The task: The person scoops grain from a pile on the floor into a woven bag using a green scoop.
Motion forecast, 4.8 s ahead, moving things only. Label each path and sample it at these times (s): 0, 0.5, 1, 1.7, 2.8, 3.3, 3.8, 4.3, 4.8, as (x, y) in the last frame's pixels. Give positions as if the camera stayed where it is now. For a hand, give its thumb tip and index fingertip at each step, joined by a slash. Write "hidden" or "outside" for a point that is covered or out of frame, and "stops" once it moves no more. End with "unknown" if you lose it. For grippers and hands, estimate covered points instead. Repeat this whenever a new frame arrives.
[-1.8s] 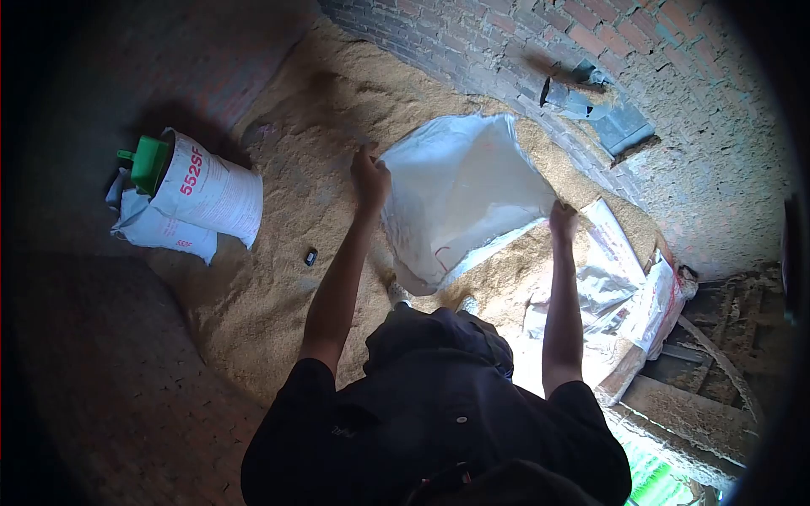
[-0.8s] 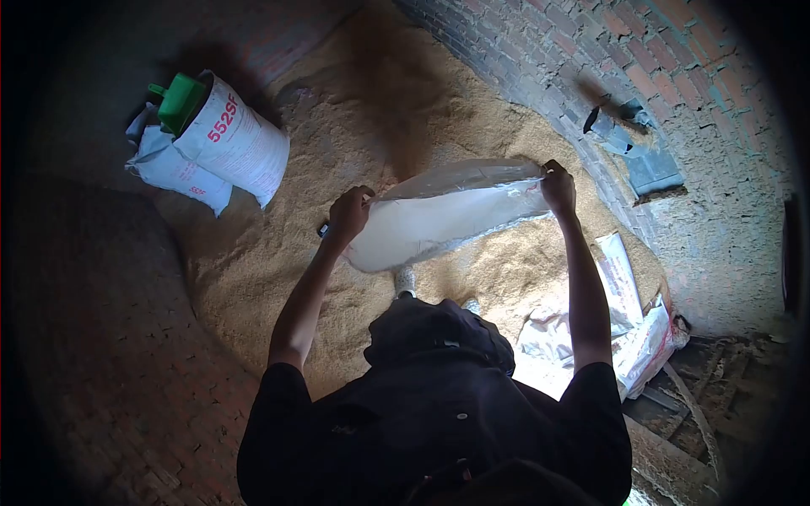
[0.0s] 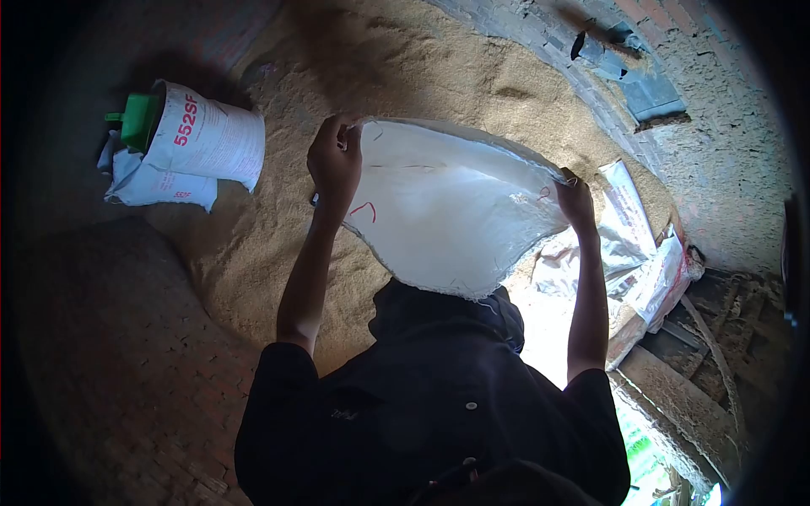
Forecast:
plain white woven bag: (449, 205) (394, 188) (468, 186) (491, 208) (418, 172) (334, 120) (225, 108) (194, 131) (176, 182)
left hand: (356, 129)/(357, 119) (494, 224)/(475, 161) (483, 193)/(480, 180) (393, 155)/(395, 149) (346, 198)/(321, 157) (272, 190)/(232, 178) (202, 183)/(177, 198) (194, 191)/(172, 208) (180, 196)/(158, 221)
right hand: (555, 175)/(559, 178) (525, 164)/(517, 157) (519, 136)/(520, 122) (593, 230)/(592, 222) (549, 147)/(553, 151) (410, 35)/(419, 41) (234, 29)/(244, 25) (206, 77)/(188, 72) (183, 164)/(182, 172)

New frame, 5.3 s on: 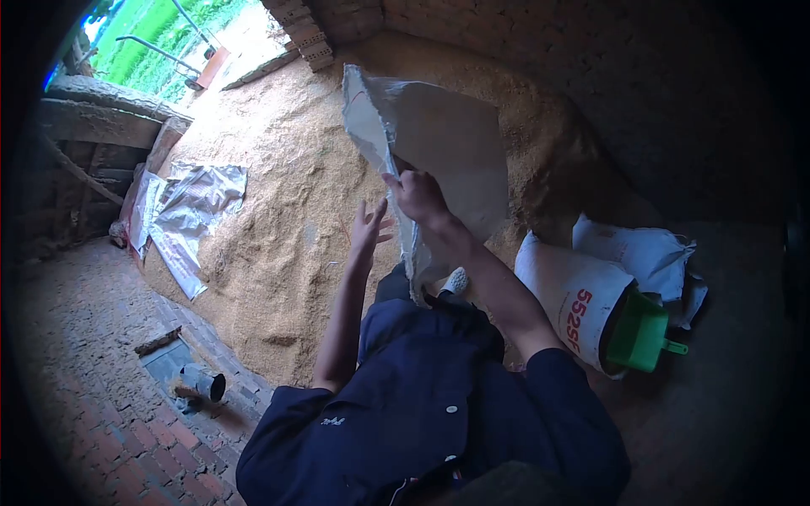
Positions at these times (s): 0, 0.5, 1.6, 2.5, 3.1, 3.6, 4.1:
plain white woven bag: (430, 152) (356, 142) (261, 193) (366, 209) (372, 209) (370, 228) (374, 188)
green plastic scoop: (639, 334) (639, 334) (639, 334) (639, 334) (633, 335) (647, 315) (608, 127)
left hand: (387, 204)/(366, 203) (322, 186)/(328, 181) (204, 233)/(210, 232) (313, 211)/(304, 217) (319, 212)/(317, 211) (336, 251)/(335, 248) (318, 191)/(303, 178)
right hand: (385, 175)/(402, 189) (304, 156)/(317, 169) (300, 146)/(306, 141) (674, 273)/(678, 268) (652, 349)/(664, 344) (669, 332)/(673, 327) (645, 170)/(642, 167)

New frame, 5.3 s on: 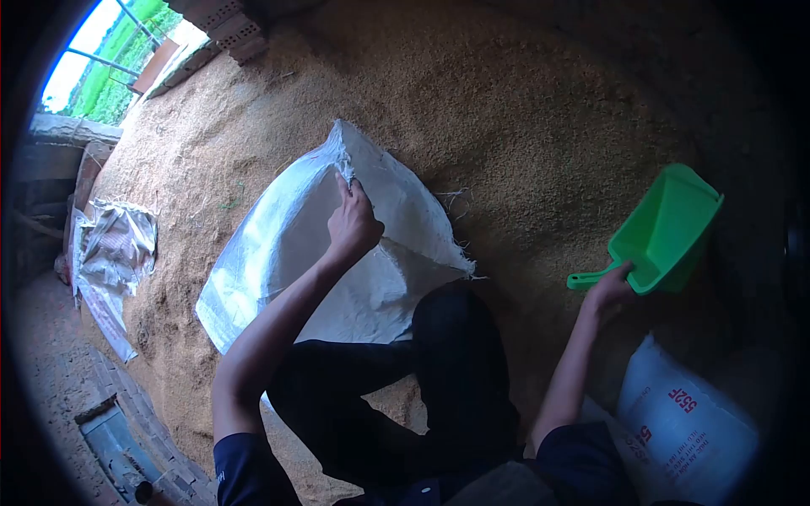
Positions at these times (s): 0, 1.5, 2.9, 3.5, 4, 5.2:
plain white woven bag: (342, 259) (342, 281) (349, 269) (359, 262) (349, 268) (359, 267)
green plastic scoop: (663, 231) (666, 324) (662, 281) (696, 245) (539, 169) (622, 344)
left hand: (374, 227)/(350, 182) (359, 224)/(368, 194) (375, 201)/(357, 172) (373, 200)/(355, 163) (373, 196)/(353, 165) (366, 191)/(366, 148)
right hand: (628, 258)/(630, 255) (642, 324)/(649, 343) (634, 303)/(638, 300) (665, 246)/(663, 253) (515, 210)/(515, 224) (592, 332)/(589, 339)

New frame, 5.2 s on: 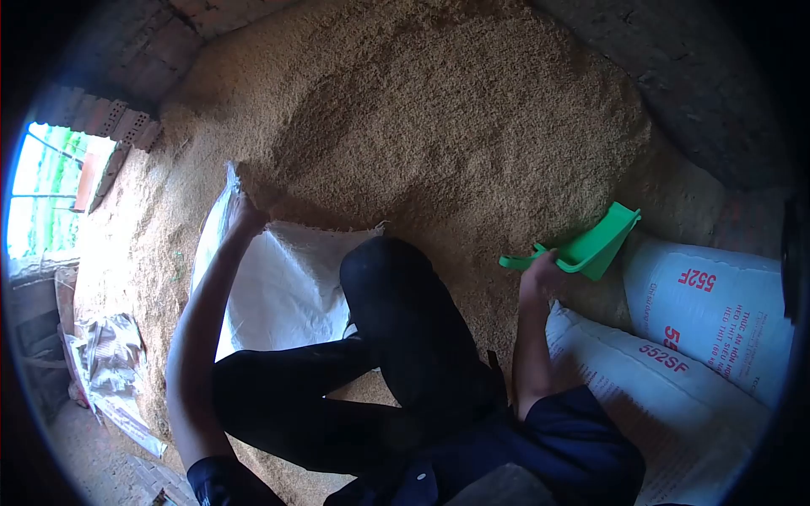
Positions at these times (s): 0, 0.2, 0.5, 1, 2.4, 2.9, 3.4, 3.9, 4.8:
green plastic scoop: (592, 247) (564, 235) (489, 168) (315, 195) (431, 149) (302, 180) (419, 136) (636, 237) (464, 145)
left hand: (259, 210)/(243, 174) (271, 208)/(252, 191) (288, 196)/(277, 196) (269, 201)/(235, 187) (287, 201)/(264, 185) (270, 178)/(257, 165) (254, 208)/(237, 189) (255, 207)/(241, 182) (264, 204)/(244, 172)
right hand: (554, 249)/(555, 258) (518, 241)/(521, 250) (453, 198)/(448, 206) (357, 226)/(369, 226) (404, 196)/(408, 207) (334, 227)/(344, 216) (430, 194)/(435, 196) (611, 247)/(607, 255) (436, 193)/(434, 207)

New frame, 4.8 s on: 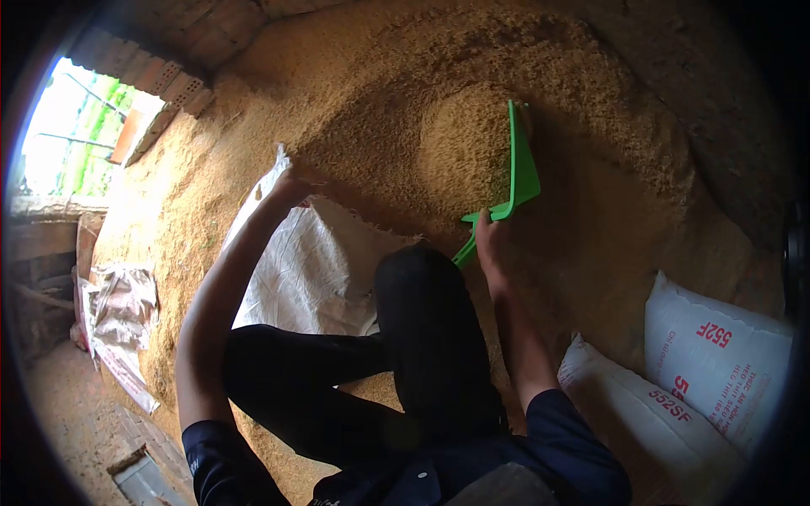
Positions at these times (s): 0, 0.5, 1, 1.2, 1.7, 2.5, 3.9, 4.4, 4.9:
plain white woven bag: (314, 263) (297, 274) (301, 281) (298, 278) (282, 282) (282, 292) (307, 271) (298, 277) (298, 284)
green plastic scoop: (519, 167) (343, 187) (570, 263) (578, 297) (440, 162) (318, 172) (566, 180) (461, 140) (326, 181)
left hand: (316, 190)/(299, 154) (317, 185)/(307, 155) (305, 197)/(283, 167) (306, 197)/(288, 167) (303, 201)/(279, 167) (284, 193)/(258, 176) (307, 186)/(284, 159) (310, 185)/(282, 160) (300, 187)/(272, 174)
right hand: (485, 209)/(481, 222) (381, 235)/(385, 197) (541, 305)/(550, 302) (529, 346)/(545, 342) (410, 202)/(412, 210) (361, 207)/(366, 201) (524, 196)/(526, 211) (444, 185)/(449, 205) (368, 225)/(368, 201)

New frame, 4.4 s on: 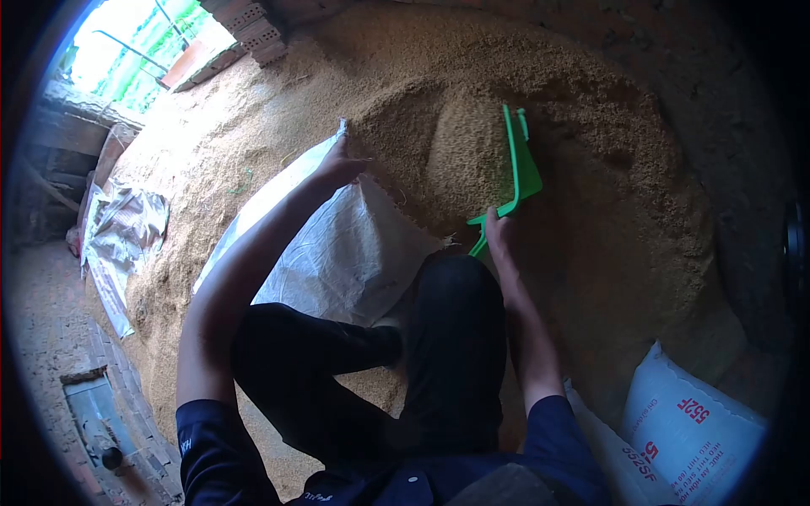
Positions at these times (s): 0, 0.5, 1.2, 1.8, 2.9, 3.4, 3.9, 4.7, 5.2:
plain white woven bag: (332, 247) (329, 254) (319, 251) (325, 245) (338, 243) (343, 239) (332, 244) (326, 244) (317, 258)
green plastic scoop: (519, 167) (389, 164) (390, 196) (410, 154) (702, 262) (555, 142) (701, 266) (473, 164) (388, 162)
left hand: (374, 162)/(350, 130) (363, 161)/(337, 140) (361, 162)/(337, 128) (343, 153)/(332, 137) (359, 161)/(348, 128) (362, 159)/(356, 130) (360, 166)/(343, 133) (370, 164)/(354, 130) (343, 172)/(320, 147)
right hand: (492, 204)/(490, 224) (417, 218)/(422, 196) (398, 228)/(396, 195) (436, 209)/(447, 185) (682, 274)/(679, 280) (540, 183)/(539, 196) (673, 284)/(669, 296) (460, 216)/(463, 232) (421, 211)/(433, 192)

